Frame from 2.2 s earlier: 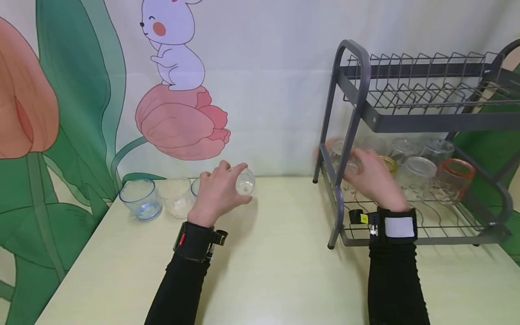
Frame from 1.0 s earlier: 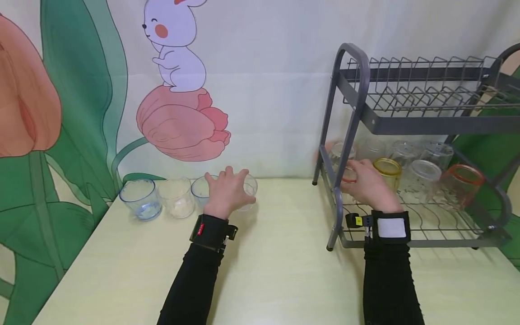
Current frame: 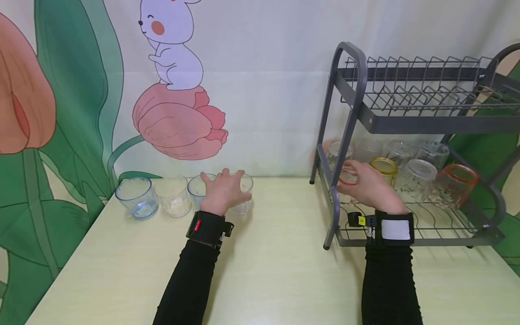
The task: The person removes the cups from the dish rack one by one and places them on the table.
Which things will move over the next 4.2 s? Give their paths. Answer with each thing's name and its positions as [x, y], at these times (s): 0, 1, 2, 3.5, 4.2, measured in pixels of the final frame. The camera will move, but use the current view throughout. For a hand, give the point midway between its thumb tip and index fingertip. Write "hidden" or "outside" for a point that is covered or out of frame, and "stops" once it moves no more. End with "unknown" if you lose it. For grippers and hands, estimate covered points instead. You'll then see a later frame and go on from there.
pink glass cup: [345, 181] [373, 172] [349, 185] [302, 183] [274, 168]
left hand: [243, 180] [241, 175] [282, 191] [282, 186] [260, 171]
right hand: [324, 173] [359, 161] [346, 173] [312, 178] [349, 162]

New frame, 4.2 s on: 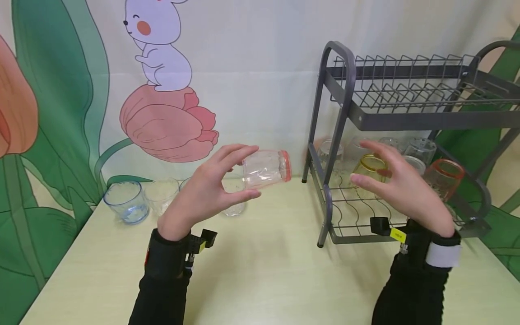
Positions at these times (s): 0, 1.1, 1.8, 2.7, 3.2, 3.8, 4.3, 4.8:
pink glass cup: [266, 168] [259, 190] [262, 186] [262, 192] stops
yellow glass cup: [370, 173] [367, 175] [367, 174] [362, 179] [373, 176] [389, 168] [368, 169] [342, 170]
left hand: [252, 171] [260, 185] [265, 180] [264, 183] [263, 183] [265, 177] [269, 172] [288, 178]
right hand: [340, 160] [345, 163] [347, 161] [346, 169] [353, 163] [369, 156] [364, 156] [342, 158]

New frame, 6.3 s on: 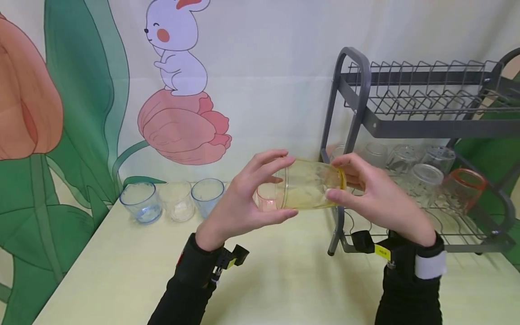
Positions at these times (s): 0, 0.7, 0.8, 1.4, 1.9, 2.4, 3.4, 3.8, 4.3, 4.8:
yellow glass cup: [314, 185] [241, 198] [227, 200] [148, 218] [127, 229] [123, 234] [130, 232] [130, 233] [126, 231] [126, 231]
clear glass cup: [422, 184] [422, 184] [422, 184] [420, 184] [416, 184] [416, 184] [413, 190] [417, 186] [426, 175] [420, 169]
left hand: [285, 184] [226, 197] [216, 197] [158, 204] [143, 211] [142, 214] [150, 207] [152, 205] [152, 198] [160, 198]
right hand: [314, 176] [365, 171] [370, 170] [395, 170] [396, 171] [395, 172] [390, 175] [395, 171] [404, 158] [406, 157]

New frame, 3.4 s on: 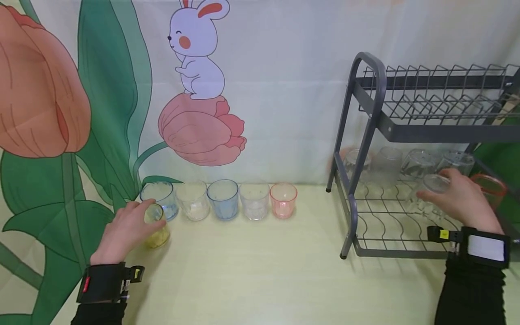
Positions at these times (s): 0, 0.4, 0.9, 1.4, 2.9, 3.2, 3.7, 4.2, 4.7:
clear glass cup: [429, 194] [434, 190] [443, 179] [437, 173] [342, 175] [319, 176] [317, 175] [319, 175] [305, 173]
left hand: [168, 205] [169, 203] [170, 196] [178, 196] [264, 171] [283, 174] [288, 172] [288, 175] [277, 173]
right hand: [405, 179] [410, 175] [419, 162] [422, 161] [341, 166] [322, 165] [318, 161] [319, 163] [325, 163]

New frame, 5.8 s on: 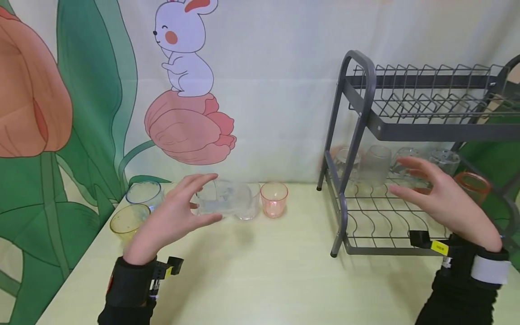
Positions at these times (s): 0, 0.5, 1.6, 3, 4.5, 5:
clear glass cup: [225, 199] [197, 213] [182, 227] [174, 225] hidden hidden
pink glass cup: [467, 191] [467, 191] [460, 190] [449, 191] [455, 173] [435, 175]
left hand: [219, 192] [200, 203] [188, 214] [190, 210] [210, 190] [234, 183]
right hand: [375, 170] [399, 175] [425, 178] [431, 179] [441, 159] [427, 166]

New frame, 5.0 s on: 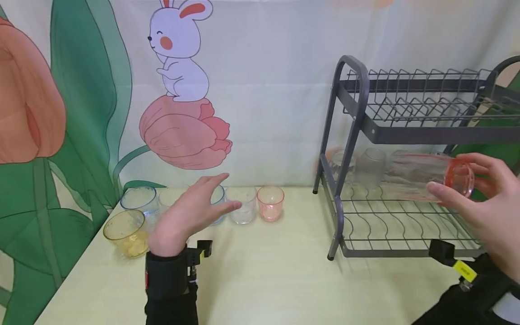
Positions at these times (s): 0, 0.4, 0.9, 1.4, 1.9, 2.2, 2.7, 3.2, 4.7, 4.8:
pink glass cup: [428, 177] [394, 185] [387, 185] [350, 182] [336, 182] [332, 184] [279, 194] [223, 208] [206, 231] [206, 231]
left hand: [231, 187] [253, 182] [292, 190] [303, 187] [305, 188] [302, 185] [260, 189] [223, 199] [215, 214] [216, 214]
right hand: [420, 168] [387, 174] [381, 174] [353, 170] [340, 169] [338, 170] [368, 163] [362, 159] [333, 168] [333, 166]

